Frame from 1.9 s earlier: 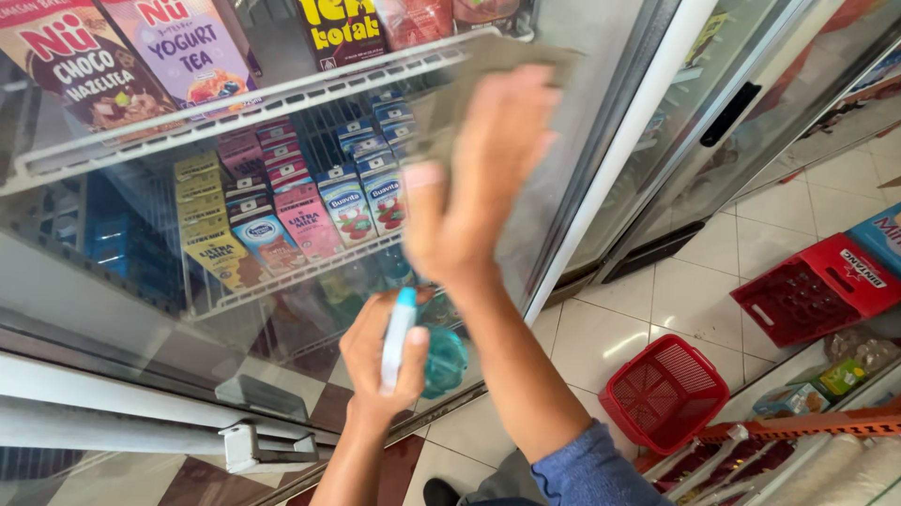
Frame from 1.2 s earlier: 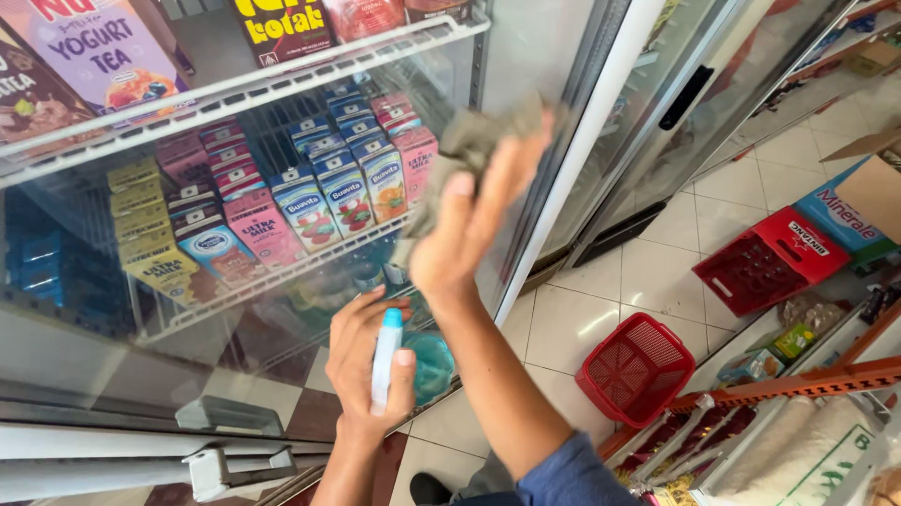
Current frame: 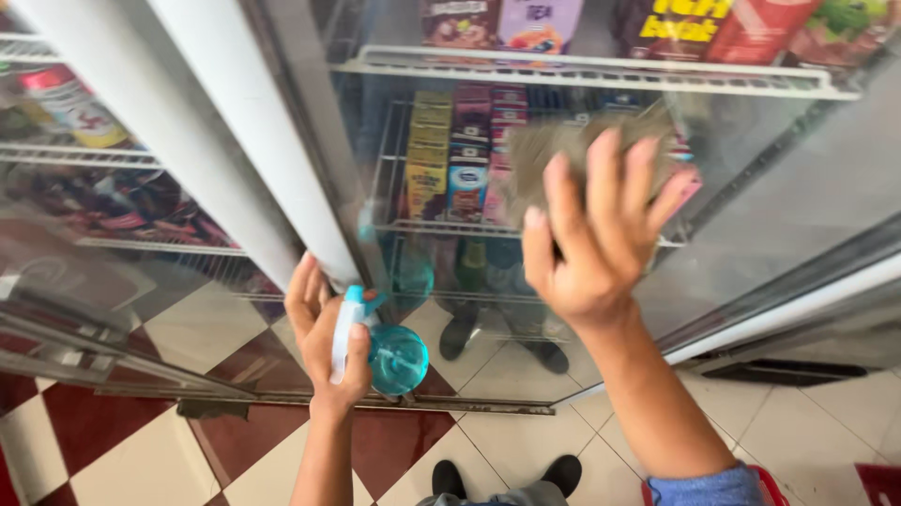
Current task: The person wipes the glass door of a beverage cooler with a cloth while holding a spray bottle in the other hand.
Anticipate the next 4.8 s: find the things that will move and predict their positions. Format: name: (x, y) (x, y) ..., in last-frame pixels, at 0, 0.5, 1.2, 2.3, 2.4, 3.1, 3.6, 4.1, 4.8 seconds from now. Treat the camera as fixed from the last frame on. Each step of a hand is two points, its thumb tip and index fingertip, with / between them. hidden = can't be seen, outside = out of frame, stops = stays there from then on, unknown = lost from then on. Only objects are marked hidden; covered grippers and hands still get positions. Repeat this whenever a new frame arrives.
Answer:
grey-green cloth: (584, 166) (417, 263) (419, 243) (450, 257) (487, 258) (675, 282) (796, 363) (537, 237) (748, 283)
teal spray bottle: (381, 351) (351, 370) (356, 366) (405, 357) (417, 358) (518, 338) (628, 336) (495, 333) (533, 351)
left hand: (357, 320)/(370, 293) (345, 330)/(356, 312) (352, 327)/(364, 309) (408, 330)/(405, 313) (427, 333)/(420, 313) (525, 320)/(520, 299) (656, 340)/(645, 321) (492, 325)/(488, 300) (541, 350)/(542, 324)
right hand: (539, 208)/(557, 161) (407, 280)/(380, 259) (393, 263)/(361, 247) (430, 266)/(408, 241) (472, 267)/(463, 246) (638, 294)/(655, 268) (830, 390)/(856, 371) (519, 248)/(518, 224) (730, 285)/(793, 275)

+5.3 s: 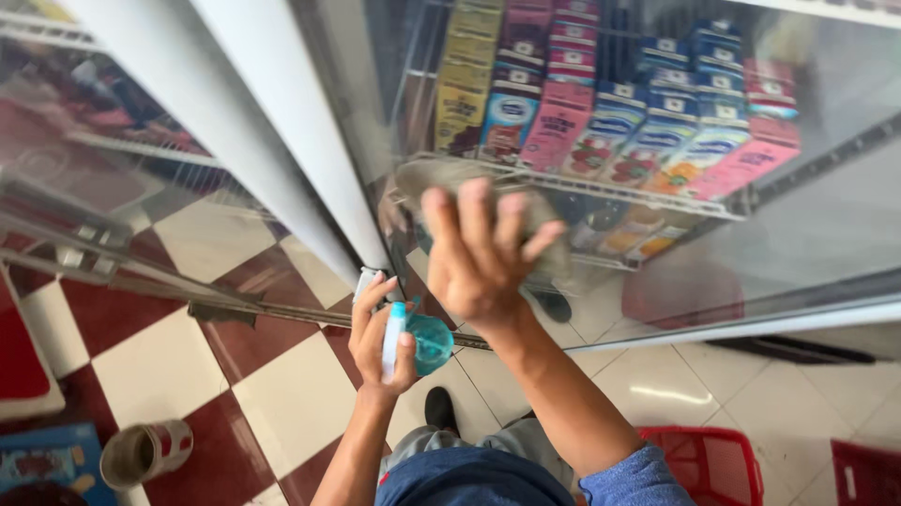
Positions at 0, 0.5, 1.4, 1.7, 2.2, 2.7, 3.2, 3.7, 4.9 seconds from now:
grey-green cloth: (476, 208) (516, 234) (466, 237) (442, 269) (462, 247) (499, 248) (504, 271) (638, 308) (740, 320)
teal spray bottle: (415, 342) (381, 335) (373, 351) (373, 351) (381, 348) (383, 342) (413, 345) (463, 349) (576, 367)
left hand: (408, 327)/(408, 304) (385, 316)/(377, 297) (372, 324)/(374, 303) (373, 322)/(374, 302) (380, 317)/(382, 298) (377, 313)/(381, 295) (420, 341)/(414, 309) (471, 348)/(469, 320) (588, 368)/(582, 339)
right hand: (446, 229)/(440, 192) (500, 253)/(499, 218) (444, 262)/(442, 230) (441, 288)/(428, 264) (442, 263)/(455, 235) (461, 266)/(484, 241) (463, 285)/(497, 250) (591, 305)/(656, 308) (681, 321)/(750, 312)

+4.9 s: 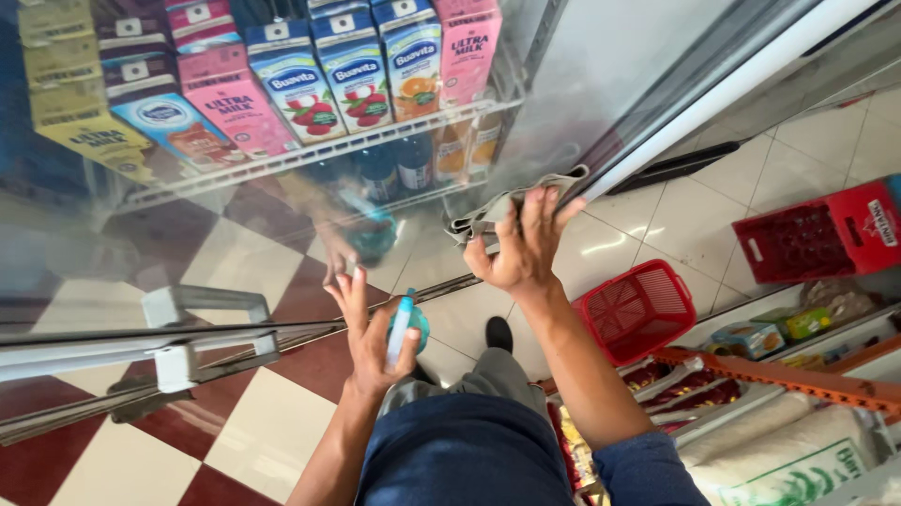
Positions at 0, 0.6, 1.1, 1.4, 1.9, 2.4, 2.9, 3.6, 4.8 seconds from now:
grey-green cloth: (518, 208) (354, 268) (254, 349) (237, 348) (281, 325) (225, 349) (237, 317) (522, 244) (399, 268)
teal spray bottle: (407, 329) (366, 370) (223, 454) (194, 467) (185, 450) (186, 454) (198, 447) (344, 378) (348, 383)
left hand: (416, 325)/(405, 298) (358, 355)/(340, 340) (202, 427)/(184, 418) (179, 442)/(166, 435) (192, 434)/(171, 423) (186, 435)/(160, 425) (186, 431)/(169, 416) (348, 335)/(349, 325) (346, 349)/(351, 347)
right hand: (479, 233)/(513, 199) (337, 302)/(329, 269) (246, 384)/(194, 361) (245, 375)/(207, 350) (289, 357)/(259, 333) (239, 371)/(203, 350) (237, 340)/(229, 331) (519, 265)/(538, 241) (372, 279)/(377, 261)

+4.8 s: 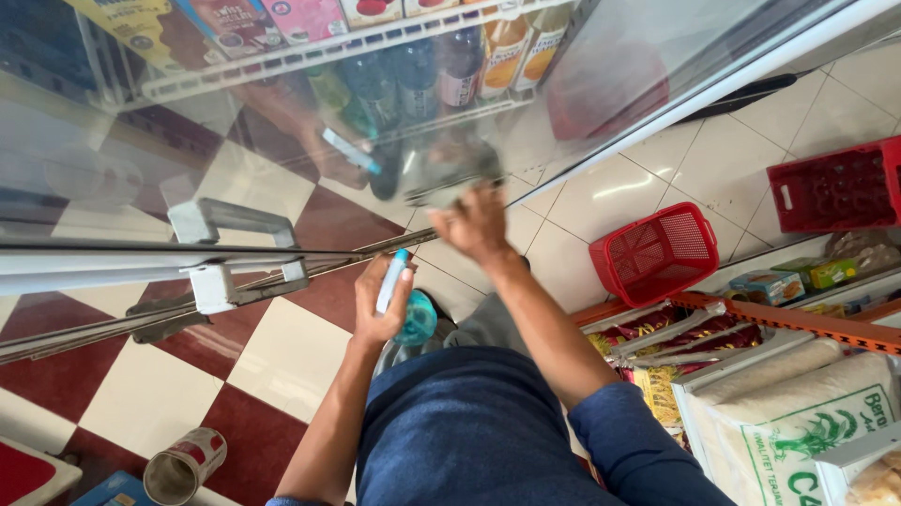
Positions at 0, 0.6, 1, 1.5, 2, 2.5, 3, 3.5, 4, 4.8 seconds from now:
grey-green cloth: (458, 194) (500, 176) (596, 135) (387, 198) (347, 231) (305, 209) (419, 205) (377, 229) (539, 184) (526, 189)
teal spray bottle: (408, 306) (424, 294) (426, 287) (368, 301) (304, 357) (303, 363) (316, 364) (346, 341) (423, 299) (439, 295)
left hand: (407, 272)/(410, 272) (421, 264)/(427, 256) (421, 256)/(425, 244) (350, 284)/(346, 269) (276, 339)/(272, 322) (282, 336)/(276, 322) (292, 340)/(289, 324) (333, 325)/(323, 304) (417, 281)/(410, 258) (431, 273)/(428, 250)
right hand: (426, 205)/(436, 185) (510, 169)/(541, 161) (549, 157)/(596, 132) (351, 235)/(354, 208) (355, 255)/(319, 239) (301, 230)/(271, 218) (403, 223)/(402, 221) (371, 258)/(365, 235) (523, 196)/(586, 171) (507, 201)/(550, 176)

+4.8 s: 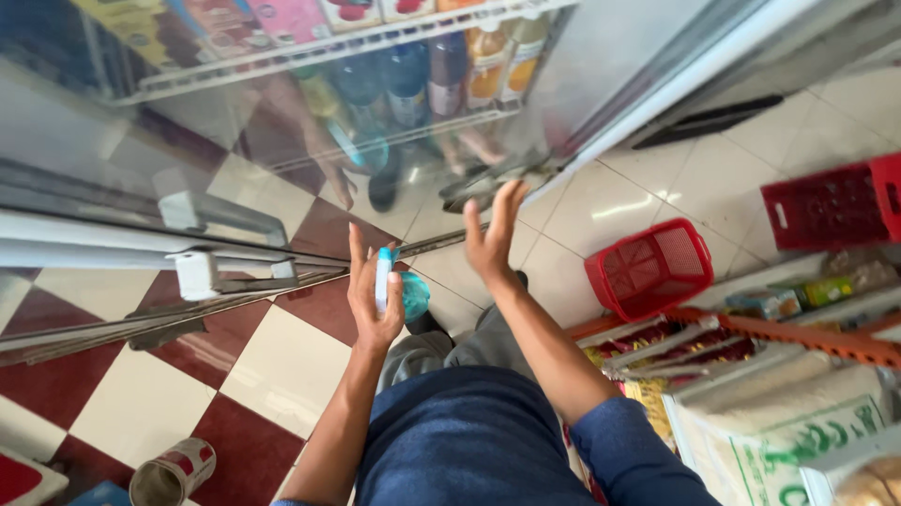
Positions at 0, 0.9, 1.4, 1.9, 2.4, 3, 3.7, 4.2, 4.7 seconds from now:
grey-green cloth: (496, 190) (390, 220) (338, 242) (523, 174) (595, 183) (607, 239) (527, 206) (536, 219) (547, 218)
teal spray bottle: (403, 291) (297, 351) (322, 338) (407, 296) (462, 290) (523, 301) (553, 325) (578, 307) (574, 299)
left hand: (394, 269)/(393, 246) (270, 338)/(265, 317) (310, 321)/(296, 303) (407, 279)/(402, 256) (481, 250)/(478, 250) (530, 261)/(522, 271) (527, 295)/(530, 297) (556, 277)/(557, 275) (555, 272)/(555, 262)
right hand: (477, 202)/(520, 177) (380, 262)/(350, 238) (345, 272)/(305, 256) (503, 195)/(497, 186) (584, 197)/(625, 177) (623, 233)/(625, 222) (585, 188)/(547, 190) (547, 201)/(541, 191) (577, 197)/(568, 195)

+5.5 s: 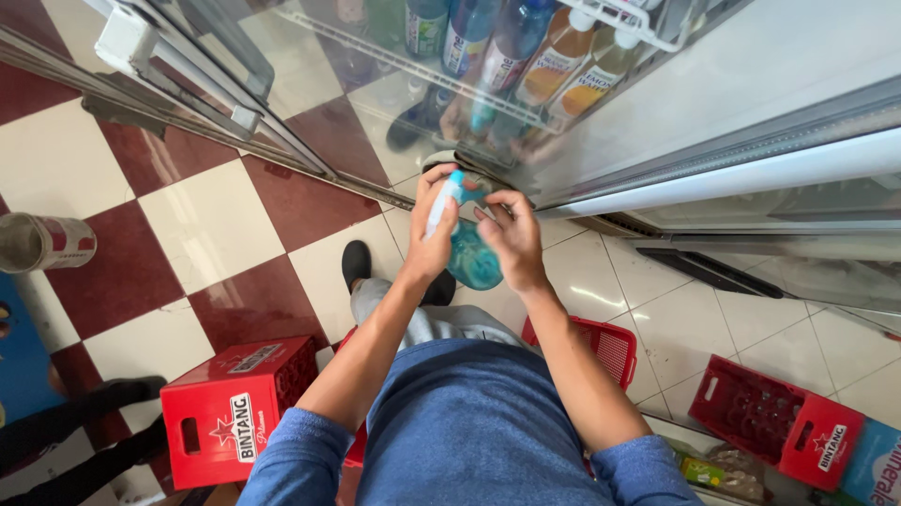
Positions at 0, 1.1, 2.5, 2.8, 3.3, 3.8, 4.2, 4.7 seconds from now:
grey-green cloth: (472, 180) (479, 191) (414, 198) (256, 253) (295, 205) (348, 138) (316, 149) (375, 184)
teal spray bottle: (469, 242) (516, 255) (464, 285) (395, 259) (376, 247) (387, 252) (367, 251) (421, 280)
left hand: (449, 197)/(468, 183) (456, 178)/(465, 185) (384, 191)/(393, 190) (228, 258)/(238, 243) (268, 210)/(286, 188) (309, 126)/(337, 141) (296, 141)/(286, 147) (363, 170)/(354, 179)
right hand: (499, 207)/(498, 192) (503, 259)/(529, 201) (454, 245)/(448, 237) (364, 214)/(368, 213) (350, 203)/(357, 204) (380, 202)/(381, 200) (358, 210)/(360, 205) (402, 240)/(400, 237)

